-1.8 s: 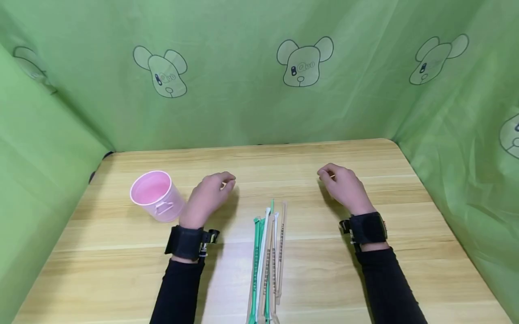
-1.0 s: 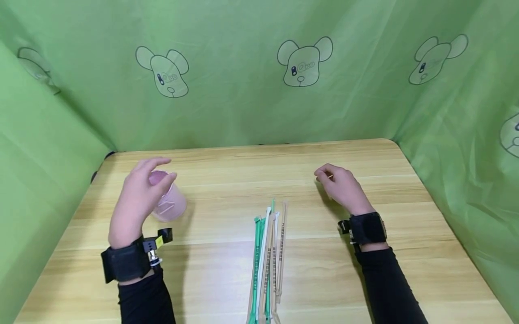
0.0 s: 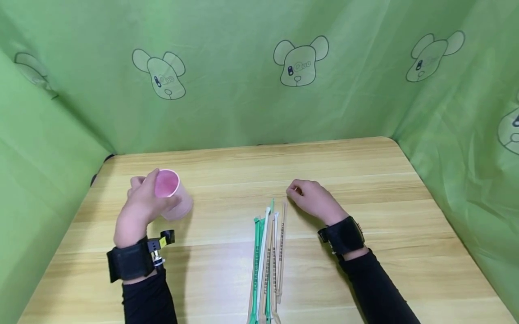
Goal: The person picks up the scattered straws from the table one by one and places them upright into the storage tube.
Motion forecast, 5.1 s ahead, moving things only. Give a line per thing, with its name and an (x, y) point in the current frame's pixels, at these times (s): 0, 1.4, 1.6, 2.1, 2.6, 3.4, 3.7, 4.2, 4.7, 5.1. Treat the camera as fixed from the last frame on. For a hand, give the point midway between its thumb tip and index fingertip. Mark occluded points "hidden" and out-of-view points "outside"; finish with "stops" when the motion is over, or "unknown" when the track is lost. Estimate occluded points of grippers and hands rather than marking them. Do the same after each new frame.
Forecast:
pink plastic cup: (171, 194) (256, 181) stops
brown paper-wrapped straw: (274, 268) (274, 268) (280, 268) (283, 267) (288, 263) (288, 256) (294, 252) (284, 248) (283, 227) (278, 214)
brown paper-wrapped straw: (267, 269) (267, 269) (267, 269) (266, 269) (271, 263) (269, 258) (270, 257) (271, 252) (282, 250) (283, 264)
left hand: (170, 184) (264, 176) (265, 175) (248, 186) (257, 222) (260, 225) (258, 225) (256, 221) stops
right hand: (289, 192) (269, 211) (270, 208) (275, 209) (279, 206) (274, 207) (277, 203) (278, 197) (285, 181) (286, 169)

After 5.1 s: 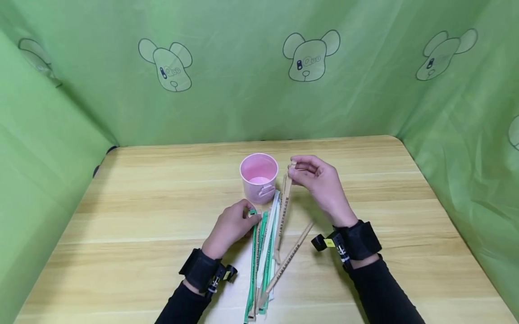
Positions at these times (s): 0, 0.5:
brown paper-wrapped straw: (284, 212) (289, 185)
right hand: (293, 166) (312, 150)

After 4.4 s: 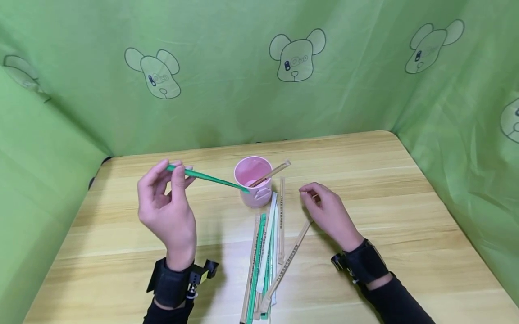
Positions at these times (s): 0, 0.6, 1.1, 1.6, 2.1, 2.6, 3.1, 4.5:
green paper-wrapped straw: (208, 178) (229, 176) (238, 177) (244, 184) stops
brown paper-wrapped straw: (286, 265) (286, 266) (282, 266) (280, 266) (282, 267) (286, 267) (290, 256) (287, 225)
left hand: (177, 165) (215, 167) (234, 178) (250, 212) (259, 227) stops
right hand: (303, 193) (306, 211) (295, 217) (281, 213) (277, 220) (281, 219) (289, 218) (284, 190)

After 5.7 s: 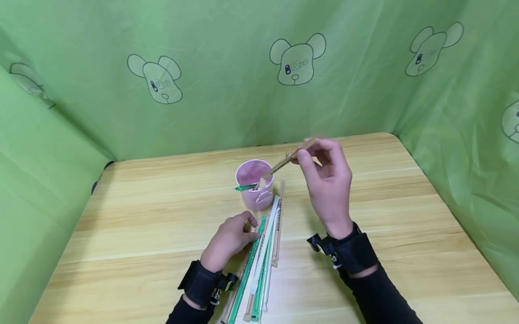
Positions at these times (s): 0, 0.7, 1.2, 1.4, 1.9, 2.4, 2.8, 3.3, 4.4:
brown paper-wrapped straw: (288, 159) (270, 178) (274, 180) (276, 180) (276, 180) (276, 180) (275, 180) (273, 180) hidden
brown paper-wrapped straw: (241, 273) (239, 272) (236, 272) (236, 270) (238, 266) (235, 264) (229, 248) (209, 227) (200, 174)
green paper-wrapped straw: (247, 271) (247, 271) (240, 269) stops
left hand: (260, 232) (260, 231) (258, 230) (258, 231) (256, 233) (258, 227) (248, 214) (224, 191) (187, 171)
right hand: (305, 150) (275, 171) (273, 174) (273, 175) (274, 175) (275, 175) (275, 177) (276, 177) (285, 173)

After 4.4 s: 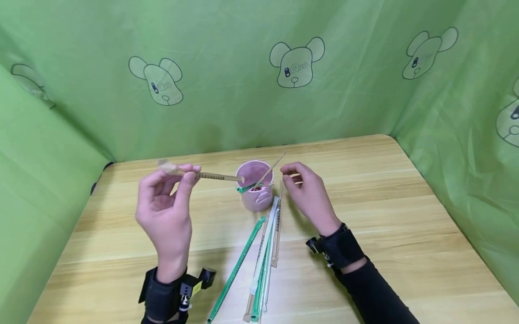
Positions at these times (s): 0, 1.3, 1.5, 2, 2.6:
brown paper-wrapped straw: (202, 175) (241, 188) stops
brown paper-wrapped straw: (277, 225) (291, 222) (292, 223) (295, 226) (297, 204)
left hand: (189, 172) (244, 185) stops
right hand: (284, 174) (286, 198) (286, 199) (285, 201) (291, 183)

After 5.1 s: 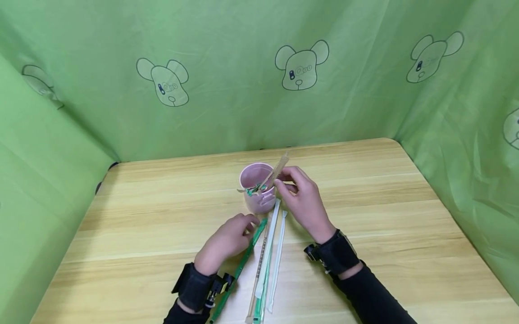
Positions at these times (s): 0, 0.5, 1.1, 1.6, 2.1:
green paper-wrapped straw: (239, 270) (239, 269) (234, 258) (223, 238) (222, 196)
left hand: (256, 230) (258, 237) (251, 239) (237, 212) (221, 182)
right hand: (278, 178) (282, 174) (289, 172) stops

